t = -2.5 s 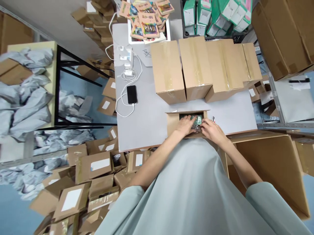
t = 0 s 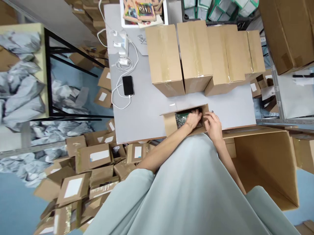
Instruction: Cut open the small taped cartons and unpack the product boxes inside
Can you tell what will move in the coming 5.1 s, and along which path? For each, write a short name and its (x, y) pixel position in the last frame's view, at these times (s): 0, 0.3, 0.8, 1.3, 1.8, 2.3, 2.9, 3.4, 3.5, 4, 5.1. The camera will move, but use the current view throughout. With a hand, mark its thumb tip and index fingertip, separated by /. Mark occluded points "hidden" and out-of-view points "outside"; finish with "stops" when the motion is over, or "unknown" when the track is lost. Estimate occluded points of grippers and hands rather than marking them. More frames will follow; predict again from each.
green product box with pink bottle picture: (195, 115) (194, 113) (174, 112) (172, 120) (168, 120) (171, 123) (175, 116) (188, 112) (190, 112) (182, 102) (178, 107)
left hand: (196, 119)/(200, 115) (190, 121)/(194, 111) (149, 116)/(146, 109) (154, 122)/(156, 120) (134, 119)/(151, 114) (151, 119)/(152, 107) (175, 128)/(153, 107) (180, 137)/(162, 105) (179, 139)/(176, 115) (182, 129)/(172, 117) (170, 136)/(165, 116)
right hand: (208, 120)/(201, 118) (207, 120)/(201, 118) (202, 123)/(204, 104) (189, 132)/(192, 116) (190, 134)/(191, 127) (190, 143)/(188, 144) (185, 134)/(198, 121) (182, 135)/(187, 118) (185, 134)/(185, 120) (181, 124)/(191, 102) (181, 117)/(189, 87)

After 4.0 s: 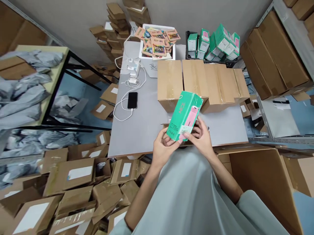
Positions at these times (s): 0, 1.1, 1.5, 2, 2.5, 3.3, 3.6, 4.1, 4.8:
green product box with pink bottle picture: (185, 117) (182, 121) (179, 123) (176, 125) (177, 125) (185, 124) (180, 121) (183, 125) (173, 122)
left hand: (184, 139)/(175, 129) (173, 145)/(168, 128) (174, 143)/(164, 128) (171, 139)/(162, 125) (173, 139)/(163, 126) (177, 145)/(174, 134) (178, 142)/(168, 135) (176, 145)/(171, 131) (170, 138)/(156, 128)
right hand: (183, 135)/(191, 117) (185, 128)/(191, 105) (181, 134)/(196, 108) (176, 138)/(182, 127) (177, 136)/(182, 124) (197, 118)/(197, 107) (192, 116)/(193, 103) (189, 119)/(192, 108) (176, 132)/(182, 115)

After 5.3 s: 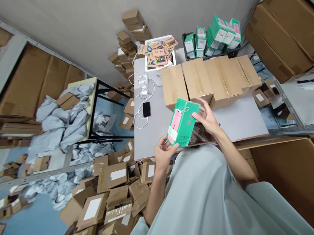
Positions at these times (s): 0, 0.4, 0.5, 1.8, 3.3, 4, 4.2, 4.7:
green product box with pink bottle picture: (183, 122) (190, 119) (190, 119) (182, 120) (177, 129) (171, 128) (177, 124) (161, 117)
left hand: (178, 143)/(172, 135) (184, 143)/(177, 132) (183, 142)/(180, 134) (175, 135)/(171, 127) (171, 135)/(175, 130) (125, 146)/(130, 131) (153, 154)/(141, 136) (154, 126)/(142, 118)
right hand: (192, 115)/(195, 102) (194, 112)/(199, 98) (195, 112)/(200, 97) (188, 112)/(184, 115) (185, 144)/(182, 123) (192, 134)/(198, 120) (201, 114)/(193, 108) (179, 109)/(172, 112)

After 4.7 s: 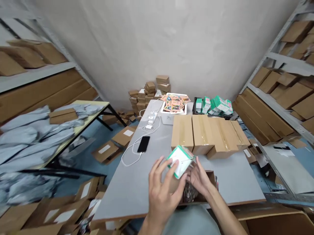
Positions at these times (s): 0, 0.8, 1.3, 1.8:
green product box with pink bottle picture: (181, 162) (199, 143) (206, 121) (215, 98)
left hand: (179, 171)/(179, 162) (194, 148)/(186, 150) (207, 125)/(200, 127) (213, 104)/(211, 103)
right hand: (195, 156)/(185, 157) (204, 133)/(206, 132) (210, 127)/(208, 128) (216, 99)/(216, 101)

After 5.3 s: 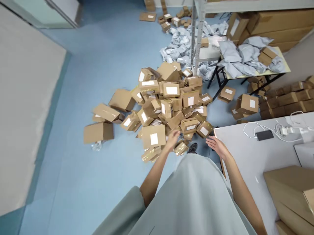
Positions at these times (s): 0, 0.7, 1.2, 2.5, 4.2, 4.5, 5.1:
small taped carton with white label: outside outside outside outside (267, 209) (268, 209) (265, 199)
left hand: (181, 130)/(181, 131) (260, 185)/(255, 179) outside/(279, 234) outside (274, 187)/(271, 176) (265, 185)/(259, 173) (262, 178)/(253, 171)
right hand: (213, 136)/(209, 137) outside/(263, 230) outside outside (288, 230)/(271, 210) outside (274, 218)/(271, 217)

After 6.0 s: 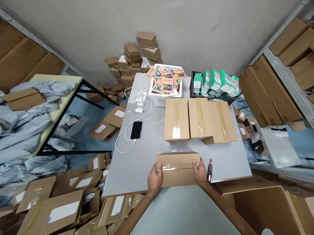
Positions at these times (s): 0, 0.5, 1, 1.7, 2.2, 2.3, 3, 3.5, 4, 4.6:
left hand: (159, 164)/(159, 163) (160, 165)/(160, 162) (160, 164)/(160, 162) (160, 164)/(160, 162) (161, 163)/(162, 162) (155, 163)/(160, 163) (151, 177)/(160, 173) (150, 176)/(157, 172) (149, 181)/(159, 178) (148, 176)/(156, 171)
right hand: (195, 161)/(198, 157) (195, 161)/(198, 158) (195, 161)/(199, 158) (195, 161)/(198, 158) (195, 160)/(199, 157) (200, 159)/(199, 157) (208, 169)/(202, 166) (208, 166)/(202, 165) (206, 170)/(200, 169) (207, 166)/(200, 165)

